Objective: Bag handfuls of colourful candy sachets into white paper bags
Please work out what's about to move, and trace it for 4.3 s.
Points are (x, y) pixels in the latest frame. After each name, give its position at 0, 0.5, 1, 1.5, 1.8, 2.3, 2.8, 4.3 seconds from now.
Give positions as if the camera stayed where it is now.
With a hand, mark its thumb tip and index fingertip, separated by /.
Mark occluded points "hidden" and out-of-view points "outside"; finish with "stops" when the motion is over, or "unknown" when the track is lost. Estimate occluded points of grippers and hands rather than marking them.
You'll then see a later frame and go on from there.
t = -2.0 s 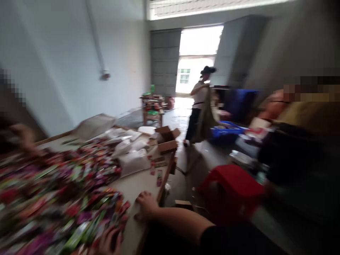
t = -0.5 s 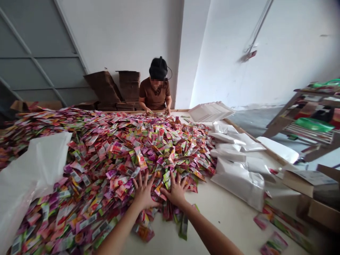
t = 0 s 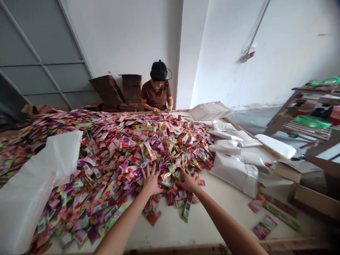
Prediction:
left hand: (166, 191)/(160, 169) (159, 225)/(163, 204) (131, 196)/(138, 190) (134, 207)/(140, 204) (121, 189)/(121, 185) (127, 202)/(129, 198) (130, 216)/(136, 210) (141, 186)/(140, 181)
right hand: (177, 181)/(181, 167) (180, 215)/(184, 193) (190, 184)/(187, 182) (191, 190)/(186, 188) (197, 189)/(190, 183) (199, 207)/(191, 203) (185, 209)/(182, 207) (160, 179)/(155, 177)

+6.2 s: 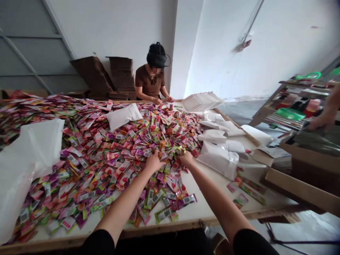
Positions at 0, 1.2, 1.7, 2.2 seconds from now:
handful of colourful candy sachets: (171, 154) (171, 164) (165, 173) (168, 205)
left hand: (164, 163)/(160, 157) (160, 151)/(158, 148) (162, 173)/(160, 175) (170, 222)/(170, 195)
right hand: (178, 156)/(180, 154) (188, 180)/(185, 175) (171, 179)/(175, 180) (172, 213)/(172, 201)

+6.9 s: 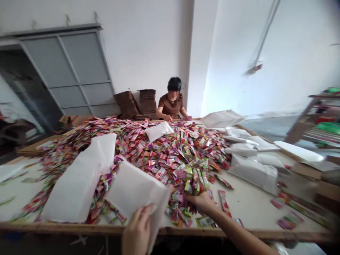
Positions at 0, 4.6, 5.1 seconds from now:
white paper bag: (138, 196) (217, 207) (216, 203)
left hand: (145, 220)/(149, 209) (226, 241)/(225, 243) (216, 230)/(219, 244)

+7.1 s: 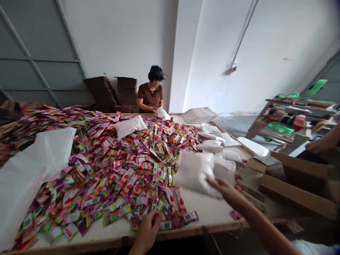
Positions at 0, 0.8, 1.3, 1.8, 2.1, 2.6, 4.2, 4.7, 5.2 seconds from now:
white paper bag: (197, 172) (222, 142) stops
green and pink candy sachet: (185, 220) (185, 220) (185, 220) (185, 220) (185, 220) (185, 220) (215, 164) (198, 175) hidden
left hand: (162, 214)/(162, 223) (161, 220)/(162, 225) stops
right hand: (207, 178)/(205, 184) (188, 207)/(188, 204) (187, 208)/(184, 209) (185, 209)/(183, 211) (186, 211)/(185, 214) (187, 211)/(186, 215) (214, 167)/(212, 165) (207, 199)/(205, 193) (192, 173)/(191, 166)

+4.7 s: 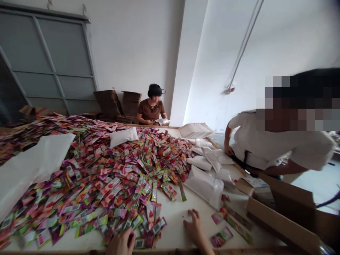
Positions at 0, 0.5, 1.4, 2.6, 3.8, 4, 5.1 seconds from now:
left hand: (133, 234)/(134, 240) (133, 235)/(134, 240) (153, 174)/(155, 168) (139, 201)/(142, 185) (144, 223)/(140, 201) (137, 215)/(134, 195) (146, 226)/(143, 194)
right hand: (187, 219)/(187, 211) (176, 187)/(177, 180) (171, 197)/(177, 180) (181, 204)/(185, 198) (162, 188)/(165, 180) (146, 187)/(151, 171) (174, 204)/(178, 192)

